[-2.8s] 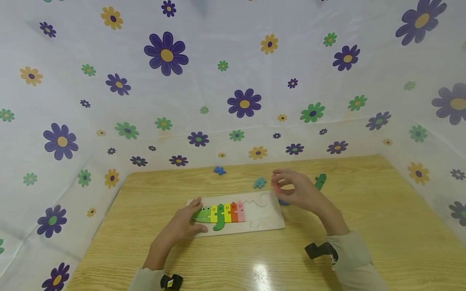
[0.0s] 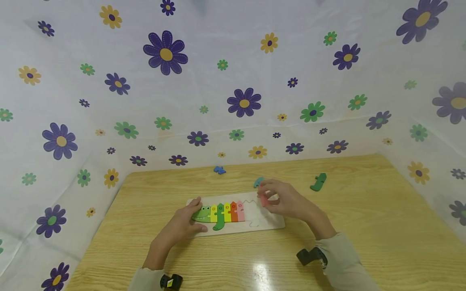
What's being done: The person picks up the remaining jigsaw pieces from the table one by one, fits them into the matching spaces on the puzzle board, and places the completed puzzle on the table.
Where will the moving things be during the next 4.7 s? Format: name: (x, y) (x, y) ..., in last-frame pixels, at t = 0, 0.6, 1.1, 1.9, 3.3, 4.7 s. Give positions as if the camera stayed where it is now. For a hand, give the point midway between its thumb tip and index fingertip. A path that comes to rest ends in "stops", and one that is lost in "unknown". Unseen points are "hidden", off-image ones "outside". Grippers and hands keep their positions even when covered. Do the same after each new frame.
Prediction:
dark pink jigsaw piece: (263, 200) (261, 203) (259, 205) (257, 208) (251, 211) (248, 212)
right hand: (261, 199) (259, 202) (257, 204) (256, 207) (250, 210) (248, 212)

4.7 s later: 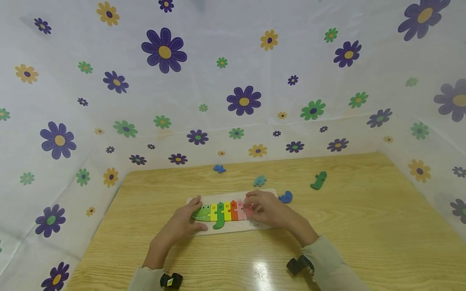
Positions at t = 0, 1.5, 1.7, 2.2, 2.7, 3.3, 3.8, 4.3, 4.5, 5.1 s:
right hand: (248, 211) (245, 213) (245, 212) (245, 212) (247, 209) (254, 200) (261, 191) (270, 184) (273, 182) (284, 176)

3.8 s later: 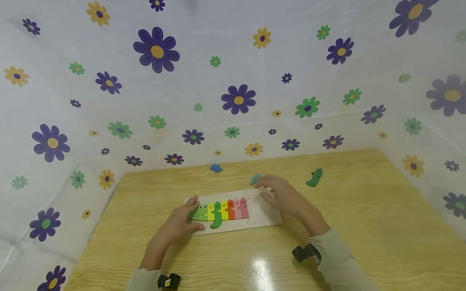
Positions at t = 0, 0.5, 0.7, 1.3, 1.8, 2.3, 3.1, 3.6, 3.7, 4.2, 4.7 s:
right hand: (258, 189) (267, 183) (269, 180) (280, 174) (286, 170) (291, 169) (301, 169) (305, 172) (306, 172) (307, 176) (307, 177)

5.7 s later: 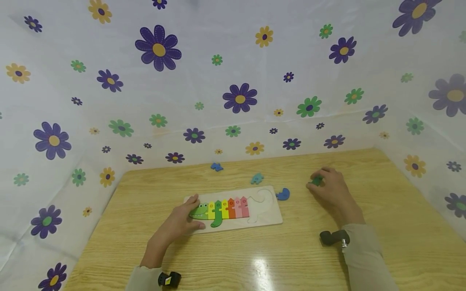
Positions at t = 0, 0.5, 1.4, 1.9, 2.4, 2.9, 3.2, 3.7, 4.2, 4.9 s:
dark green jigsaw piece: (317, 180) (317, 179) (317, 176) (316, 176) (314, 174) (313, 171) (311, 171) (310, 169) (309, 167) (309, 166)
right hand: (308, 180) (309, 178) (310, 174) (309, 175) (309, 174) (307, 172) (307, 171) (305, 169) stops

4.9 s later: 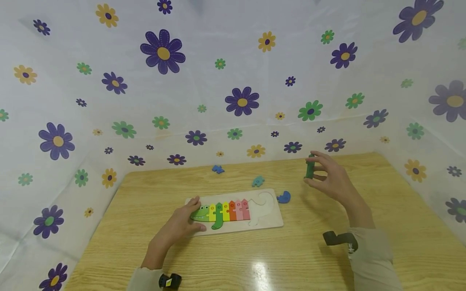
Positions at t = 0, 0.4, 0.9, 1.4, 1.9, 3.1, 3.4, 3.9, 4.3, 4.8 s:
dark green jigsaw piece: (310, 168) (307, 169) (306, 169) (304, 169) (300, 171) (295, 176) (290, 179) (285, 183) (283, 184) (280, 186)
right hand: (304, 171) (301, 171) (300, 171) (299, 172) (296, 174) (292, 180) (287, 183) (282, 185) (279, 186) (276, 188)

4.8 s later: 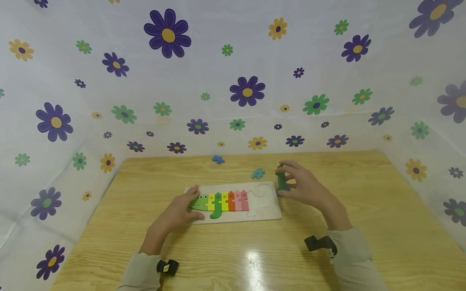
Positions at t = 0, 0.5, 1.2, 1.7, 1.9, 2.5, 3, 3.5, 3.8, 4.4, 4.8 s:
dark green jigsaw piece: (281, 179) (278, 182) (276, 185) (273, 187) (272, 188) (269, 191) (266, 193) (264, 195) (262, 197) (260, 198) (258, 199)
right hand: (277, 182) (275, 184) (273, 187) (270, 189) (269, 190) (265, 193) (263, 195) (261, 197) (259, 198) (256, 200) (255, 201)

